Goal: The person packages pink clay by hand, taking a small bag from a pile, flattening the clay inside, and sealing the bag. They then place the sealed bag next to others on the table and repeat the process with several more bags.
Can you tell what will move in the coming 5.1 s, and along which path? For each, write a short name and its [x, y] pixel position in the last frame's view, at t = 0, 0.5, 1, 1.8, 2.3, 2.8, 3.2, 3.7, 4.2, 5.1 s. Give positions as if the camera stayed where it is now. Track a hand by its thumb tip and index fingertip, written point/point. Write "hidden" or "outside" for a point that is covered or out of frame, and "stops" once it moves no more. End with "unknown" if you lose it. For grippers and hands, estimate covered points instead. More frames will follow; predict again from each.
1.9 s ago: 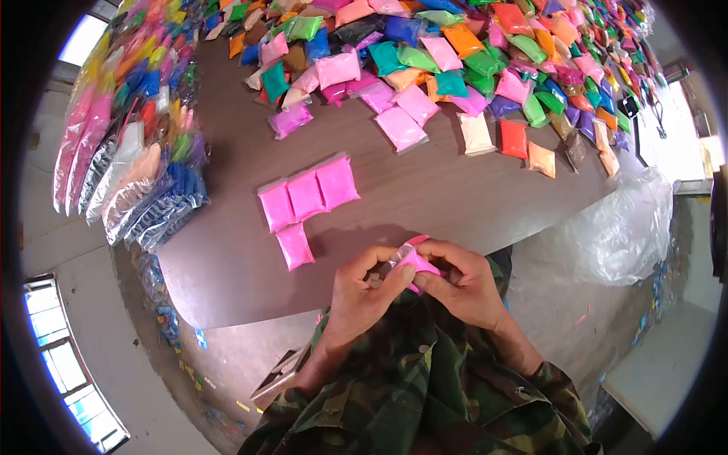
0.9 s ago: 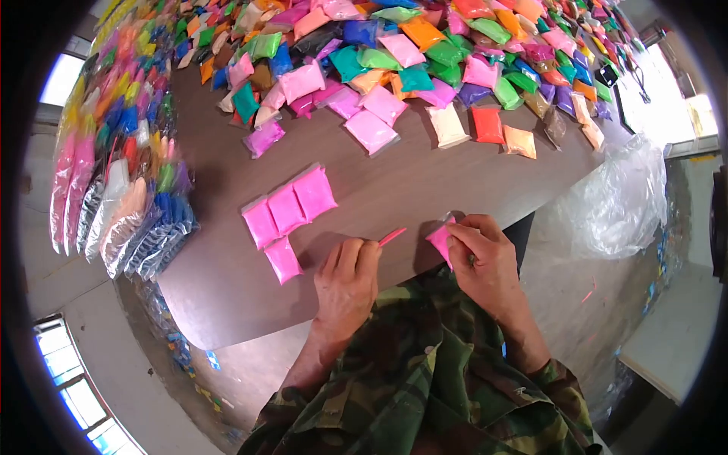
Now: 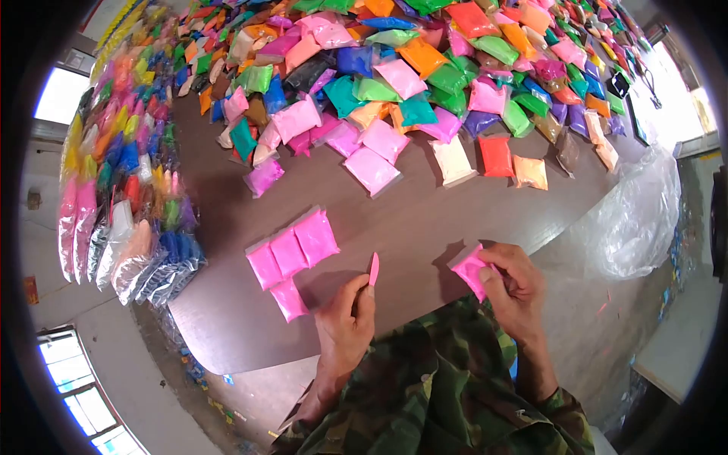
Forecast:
small bag of bright pink clay: [471, 270] [444, 269] [445, 269] [449, 268] [448, 270] [450, 271] [448, 270] [454, 272] [450, 270] [449, 266]
pink plastic clay knife: [373, 278] [425, 273] [425, 258] [444, 246] [413, 261] [424, 256] [425, 261] [451, 261] [432, 243] [424, 258]
left hand: [367, 290]/[363, 279] [416, 286]/[416, 272] [418, 270]/[417, 264] [436, 254]/[434, 251] [406, 272]/[404, 270] [419, 268]/[416, 266] [418, 270]/[417, 269] [444, 269]/[440, 266] [425, 252]/[420, 249] [416, 265]/[412, 264]
right hand: [483, 273]/[483, 256] [449, 276]/[451, 261] [451, 276]/[452, 263] [453, 277]/[456, 263] [451, 277]/[455, 265] [452, 276]/[458, 265] [452, 276]/[458, 271] [455, 276]/[461, 272] [455, 276]/[461, 271] [447, 288]/[461, 272]

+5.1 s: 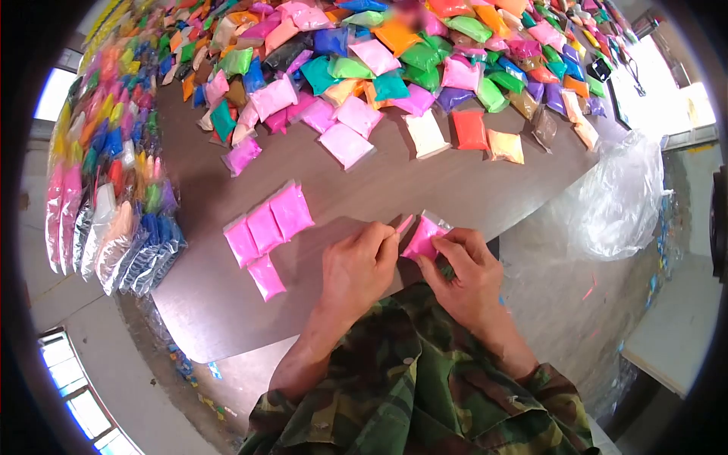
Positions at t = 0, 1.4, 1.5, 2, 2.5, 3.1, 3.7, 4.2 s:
small bag of bright pink clay: [424, 238] [414, 243] [414, 243] [411, 245] [414, 243] [415, 243] [410, 239] [406, 237]
pink plastic clay knife: [399, 230] [397, 259] [393, 251] [396, 260] [378, 247] [410, 241] [389, 241] [400, 244]
left hand: [391, 237]/[387, 236] [393, 260]/[388, 262] [388, 255]/[382, 257] [392, 264]/[387, 266] [375, 255]/[370, 258] [405, 247]/[400, 251] [383, 249]/[378, 249] [397, 254]/[392, 255]
right hand: [424, 260]/[436, 243] [417, 255]/[429, 237] [418, 255]/[430, 239] [419, 263]/[422, 248] [420, 258]/[425, 239] [424, 249]/[429, 237] [428, 250]/[437, 227] [423, 241]/[417, 221]

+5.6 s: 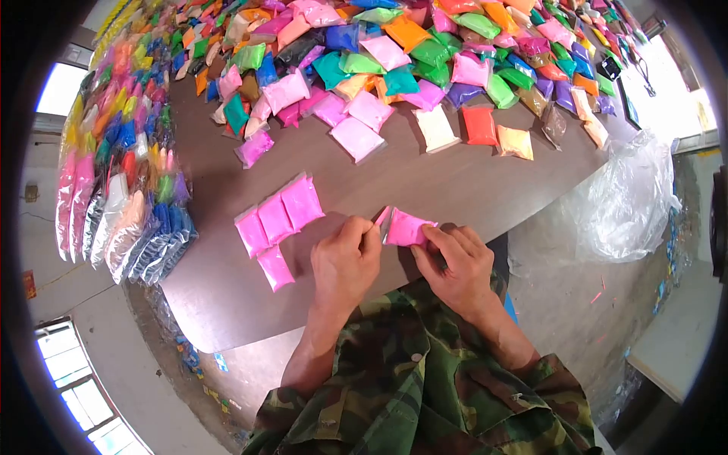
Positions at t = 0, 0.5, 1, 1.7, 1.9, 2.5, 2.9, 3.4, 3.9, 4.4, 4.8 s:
small bag of bright pink clay: [407, 229] [405, 230] [462, 220] [404, 248] [400, 253] [371, 267] [356, 271] [352, 258] [362, 251] [351, 262] [342, 267]
pink plastic clay knife: [379, 222] [369, 228] [409, 209] [467, 182] stops
left hand: [373, 226]/[368, 229] [364, 232]/[359, 237] [437, 197]/[445, 183] [406, 263]/[396, 244] [402, 269]/[393, 256] [375, 281]/[368, 277] [359, 282]/[355, 274] [353, 273]/[347, 277] [356, 274]/[351, 275] [343, 269]/[343, 270] [336, 273]/[334, 275]
right hand: [418, 247]/[427, 228] [421, 245]/[427, 228] [485, 235]/[464, 232] [419, 251]/[411, 242] [407, 260]/[401, 255] [371, 280]/[363, 271] [355, 280]/[347, 269] [353, 268]/[344, 262] [359, 259]/[350, 249] [351, 273]/[348, 259] [348, 274]/[346, 269]

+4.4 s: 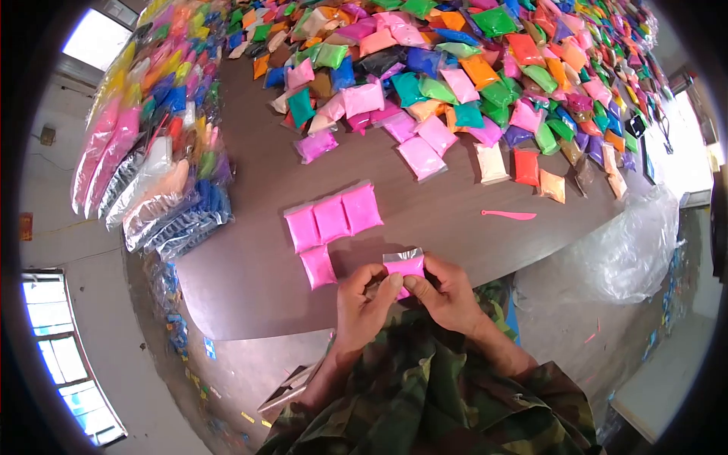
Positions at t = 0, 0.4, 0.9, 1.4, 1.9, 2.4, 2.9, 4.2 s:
small bag of bright pink clay: [404, 271] [396, 274] [390, 278] [394, 276] [396, 279] [398, 277] [398, 278] [411, 263]
left hand: [395, 277]/[392, 277] [390, 279]/[385, 281] [389, 276]/[381, 280] [395, 285]/[389, 290] [395, 284]/[389, 291] [391, 276]/[388, 284] [393, 280]/[391, 277] [412, 284]/[405, 284]
right hand: [404, 281]/[402, 268] [402, 282]/[399, 277] [399, 284]/[396, 279] [403, 280]/[398, 277] [403, 278]/[404, 275] [405, 275]/[406, 281] [405, 275]/[404, 277] [418, 273]/[411, 252]

